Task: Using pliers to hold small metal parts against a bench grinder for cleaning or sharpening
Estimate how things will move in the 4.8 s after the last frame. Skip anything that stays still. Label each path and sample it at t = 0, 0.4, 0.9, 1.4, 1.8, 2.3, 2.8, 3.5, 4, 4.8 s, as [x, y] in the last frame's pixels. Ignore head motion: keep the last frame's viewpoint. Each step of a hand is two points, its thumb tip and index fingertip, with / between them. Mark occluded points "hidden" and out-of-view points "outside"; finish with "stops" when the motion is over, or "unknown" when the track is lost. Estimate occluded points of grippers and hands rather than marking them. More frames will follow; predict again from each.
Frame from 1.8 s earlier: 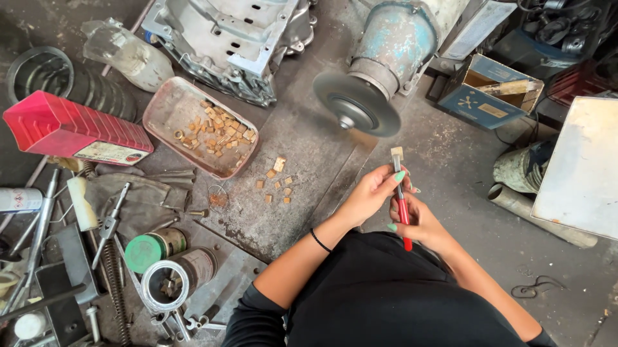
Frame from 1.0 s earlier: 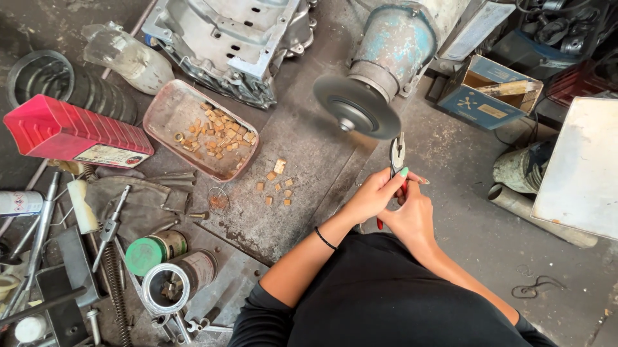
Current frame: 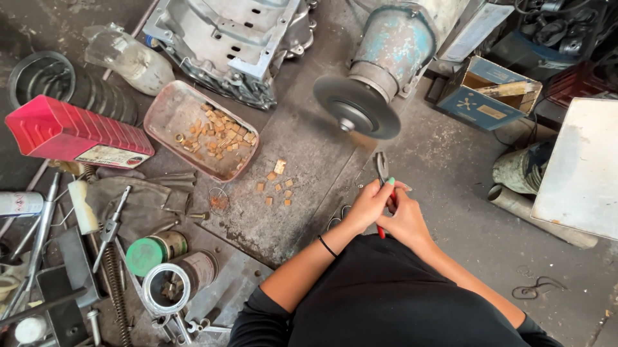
red-handled pliers: [386, 191] [412, 198] [414, 212] [407, 218] [402, 215] [401, 213] [401, 212] [405, 206] [402, 183] [393, 178]
small square metal piece, gray: [380, 154] [403, 168] [403, 182] [397, 187] [391, 187] [386, 183] [386, 180] [392, 167] [403, 143] [396, 140]
left hand: [397, 181]/[402, 189] [410, 187]/[399, 150] [407, 194]/[407, 170] [397, 196]/[403, 179] [389, 186]/[402, 178] [385, 182]/[400, 181] [385, 179]/[400, 178] [404, 186]/[410, 171] [408, 167]/[422, 177] [405, 163]/[410, 180]
right hand: [370, 215]/[389, 208] [419, 230]/[404, 215] [426, 256]/[402, 232] [399, 233]/[389, 239] [396, 231]/[381, 229] [394, 225]/[386, 235] [391, 220]/[388, 236] [395, 237]/[398, 225] [387, 214]/[399, 205] [372, 208]/[396, 198]

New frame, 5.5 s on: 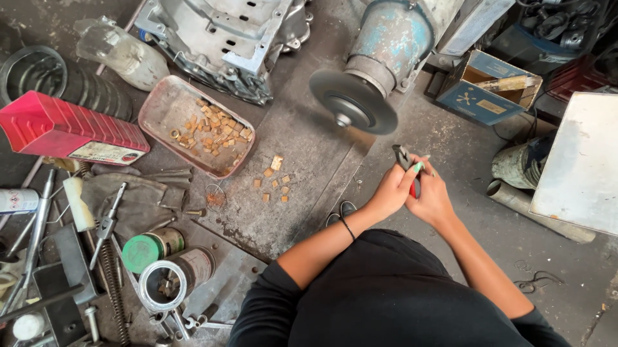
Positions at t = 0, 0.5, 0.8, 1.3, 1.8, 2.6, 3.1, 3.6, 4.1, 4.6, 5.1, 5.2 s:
red-handled pliers: [409, 173] [408, 160] [408, 158] [412, 174] [387, 188] [351, 189] [355, 202] [344, 212] [344, 197] [334, 202] stops
small square metal piece, gray: [396, 147] [389, 139] [385, 140] [385, 162] [350, 197] [305, 213] [283, 220] stops
small square metal piece, rusty: [266, 197] [266, 197] [266, 197] [266, 197] [266, 197] [266, 197] [266, 197] [263, 195] [281, 184] [309, 185] [317, 182] [317, 182]
left hand: [418, 166]/[423, 162] [412, 151]/[416, 148] [413, 147]/[418, 145] [416, 179]/[407, 155] [360, 211]/[354, 190] [287, 224]/[279, 213] [270, 209]/[263, 195] [268, 197]/[262, 193] [274, 187]/[276, 175] [310, 191]/[307, 176] [316, 188]/[315, 174] [318, 189]/[316, 175]
right hand: [405, 189]/[411, 169] [406, 177]/[412, 163] [406, 182]/[414, 158] [414, 187]/[426, 174] [402, 188]/[405, 176] [365, 202]/[356, 184] [357, 224]/[354, 220] [344, 225]/[337, 227] [346, 206]/[336, 203] [332, 212]/[328, 212] [343, 208]/[344, 207] [348, 207]/[350, 206]

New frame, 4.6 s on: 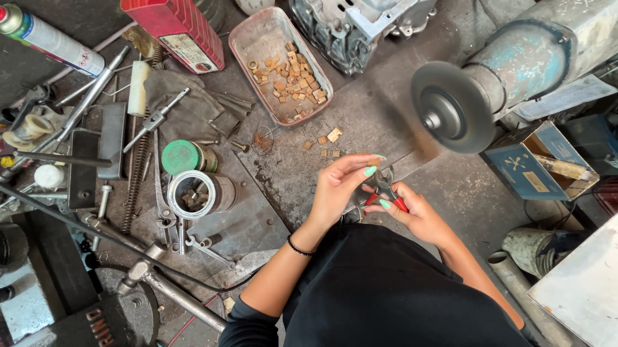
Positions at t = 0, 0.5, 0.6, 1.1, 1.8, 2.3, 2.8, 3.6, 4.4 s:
red-handled pliers: [385, 193] [382, 192] [381, 192] [383, 194] [400, 209] [426, 222] [464, 206] [466, 185] [462, 187]
small square metal piece, rusty: [375, 166] [380, 168] [380, 167] [383, 171] [395, 189] [434, 202] [459, 181] [457, 159] [448, 158]
left hand: [374, 172]/[377, 157] [378, 172]/[381, 159] [380, 173]/[382, 161] [379, 177]/[384, 164] [409, 199]/[413, 185] [450, 213]/[458, 201] [484, 222]/[488, 188] [481, 182]/[482, 183] [479, 183]/[483, 185]
right hand: [380, 201]/[374, 199] [384, 204]/[385, 203] [389, 205]/[390, 205] [385, 204]/[392, 206] [392, 225]/[386, 209] [411, 248]/[407, 216] [450, 231]/[445, 199] [463, 209]/[462, 206] [462, 209]/[463, 207]

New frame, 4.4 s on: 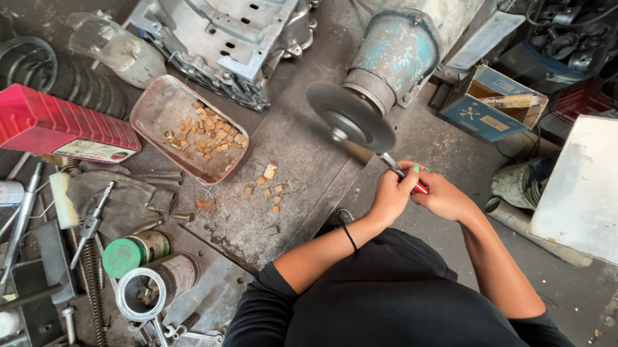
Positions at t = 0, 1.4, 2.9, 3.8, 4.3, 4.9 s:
red-handled pliers: [404, 175] [393, 185] [391, 189] [414, 159] stops
left hand: [416, 167]/[422, 167] [411, 184]/[407, 195] [407, 186]/[412, 172] [410, 164]/[421, 177] stops
right hand: [411, 197]/[412, 195] [389, 223]/[384, 205] [396, 214]/[396, 196] [424, 174]/[433, 147] [423, 164]/[431, 146] [423, 165]/[432, 148]

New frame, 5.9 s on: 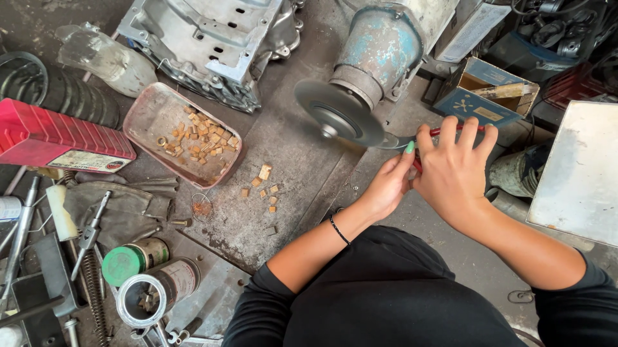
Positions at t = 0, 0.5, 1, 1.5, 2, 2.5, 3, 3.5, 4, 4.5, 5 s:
red-handled pliers: [411, 144] [408, 191] [399, 201] [400, 215] stops
small square metal piece, rusty: [372, 142] [370, 193] [366, 215] [371, 199] [382, 207] [383, 203] [383, 199] [380, 200] [382, 198] [384, 198] [389, 201]
left hand: [411, 150]/[423, 161] [369, 191]/[381, 191] [367, 229]/[366, 211] [373, 210]/[371, 193] [383, 218]/[383, 200] [384, 216]/[383, 199] [387, 213]/[387, 194] [381, 207]/[392, 195] [386, 206]/[389, 192] [386, 208]/[390, 192] [397, 212]/[399, 195]
right hand: [427, 154]/[428, 131] [428, 202]/[420, 174] [425, 205]/[402, 182] [414, 231]/[394, 212] [404, 234]/[395, 226] [393, 229]/[382, 221] [394, 226]/[381, 216] [402, 228]/[385, 221] [399, 227]/[382, 220] [403, 223]/[383, 219] [402, 228]/[383, 214]

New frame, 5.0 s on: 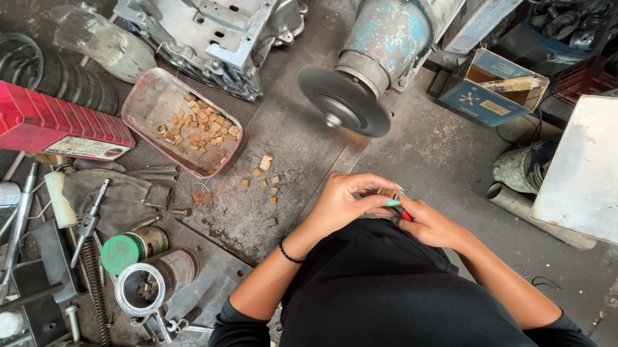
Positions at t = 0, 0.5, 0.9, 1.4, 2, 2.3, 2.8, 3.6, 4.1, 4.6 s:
red-handled pliers: [400, 209] [399, 209] [398, 201] [411, 196] [412, 160] [410, 157] [412, 182] [414, 180] stops
small square metal piece, rusty: [387, 193] [386, 194] [384, 188] [397, 174] [387, 141] [382, 139] [390, 164] [381, 171] stops
left hand: [395, 204]/[398, 186] [391, 204]/[394, 188] [406, 216]/[409, 181] [420, 192]/[421, 183] [421, 166]/[426, 150] [415, 157]/[423, 146] [395, 170]/[388, 160] [384, 176]/[379, 169] stops
right hand: [400, 220]/[382, 206] [393, 217]/[372, 202] [401, 210]/[397, 211] [406, 209]/[411, 179] [411, 196]/[422, 151] [411, 187]/[419, 149] [419, 206]/[425, 175] [425, 185]/[421, 159] [416, 187]/[409, 158] [423, 178]/[413, 161]

